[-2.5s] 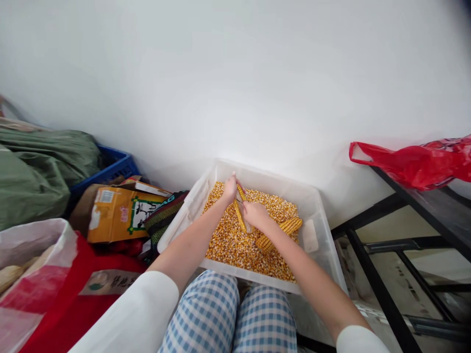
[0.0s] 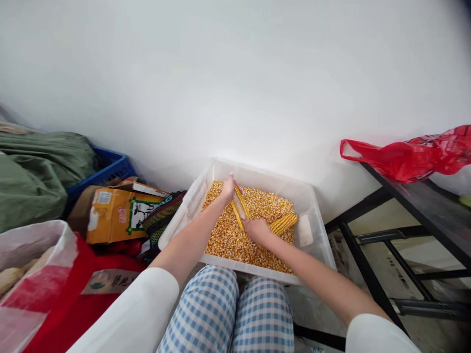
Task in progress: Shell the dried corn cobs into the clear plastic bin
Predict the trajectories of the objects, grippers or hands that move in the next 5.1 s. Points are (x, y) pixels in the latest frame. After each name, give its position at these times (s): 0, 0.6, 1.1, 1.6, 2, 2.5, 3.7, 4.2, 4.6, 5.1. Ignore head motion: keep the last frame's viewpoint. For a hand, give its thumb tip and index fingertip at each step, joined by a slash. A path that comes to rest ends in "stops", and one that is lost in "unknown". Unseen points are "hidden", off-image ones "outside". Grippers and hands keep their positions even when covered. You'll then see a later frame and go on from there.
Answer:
green-handled screwdriver: hidden (249, 237) hidden hidden hidden hidden hidden hidden (259, 221) hidden
left hand: (232, 171)/(237, 184) (231, 171)/(238, 183) (234, 172)/(240, 184) (228, 173)/(235, 185) (234, 174)/(241, 183) (244, 179)/(246, 183) (244, 180)/(247, 183) (243, 179)/(247, 185) (238, 180)/(242, 186) (239, 181)/(243, 185)
right hand: (248, 226)/(248, 224) (244, 216)/(246, 216) (243, 209)/(242, 208) (252, 233)/(248, 230) (258, 219)/(262, 224) (240, 201)/(241, 193) (254, 196)/(245, 198) (243, 203)/(242, 197) (244, 204)/(241, 203) (252, 199)/(251, 201)

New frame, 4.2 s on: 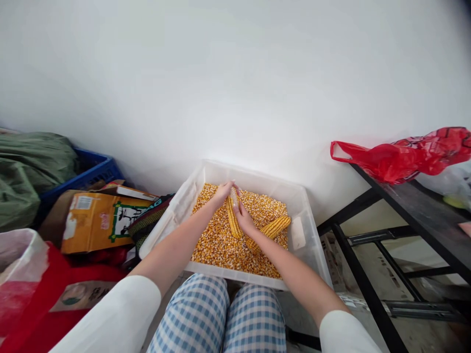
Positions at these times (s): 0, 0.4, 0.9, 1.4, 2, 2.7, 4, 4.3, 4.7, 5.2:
partly shelled corn cob: (234, 213) (232, 213) (233, 213) (239, 220) (226, 207) stops
left hand: (235, 181)/(238, 188) (230, 182)/(233, 189) (230, 183)/(234, 188) (254, 193)/(251, 198) (224, 180)/(226, 181) (219, 178)/(223, 183) stops
right hand: (235, 206)/(234, 200) (236, 206)/(233, 205) (244, 201)/(243, 203) (251, 221)/(253, 222) (251, 225)/(255, 225) (238, 208)/(238, 214) (236, 221)/(235, 218) (235, 214)/(238, 217) (231, 211)/(233, 213) (231, 216)/(232, 213)

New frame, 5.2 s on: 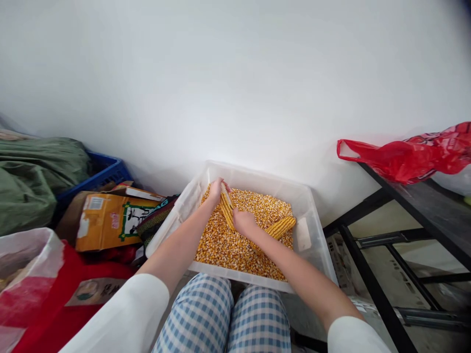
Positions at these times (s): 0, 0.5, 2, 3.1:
right hand: (235, 216)/(236, 214) (239, 207)/(237, 215) (246, 208)/(244, 212) (236, 214)/(235, 217)

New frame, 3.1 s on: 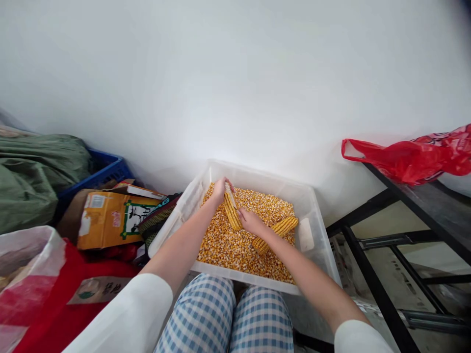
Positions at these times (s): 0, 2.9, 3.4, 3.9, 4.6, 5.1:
green-handled screwdriver: hidden hidden hidden (262, 201) (251, 204) (245, 207)
right hand: (238, 213)/(237, 216) (256, 212)/(254, 212) (254, 206)/(254, 207) (257, 202)/(260, 208) (246, 205)/(248, 207) (241, 207)/(244, 209)

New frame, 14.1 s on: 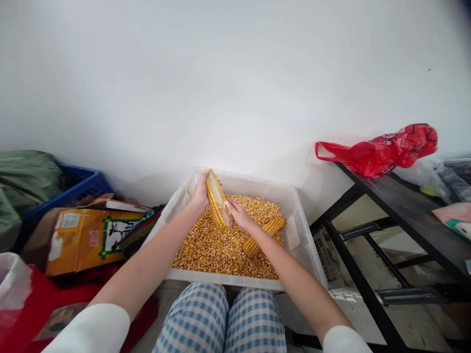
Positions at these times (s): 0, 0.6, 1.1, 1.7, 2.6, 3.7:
partly shelled corn cob: (217, 199) (221, 205) (219, 207) (220, 216) stops
left hand: (208, 171)/(215, 177) (220, 177)/(219, 182) (224, 183)/(221, 185) (228, 186)/(230, 196) (229, 183)/(231, 189) (228, 182)/(232, 191)
right hand: (226, 204)/(221, 203) (226, 204)/(223, 208) (234, 200)/(229, 210) (241, 223)/(243, 215) (247, 203)/(244, 210) (224, 209)/(225, 215)

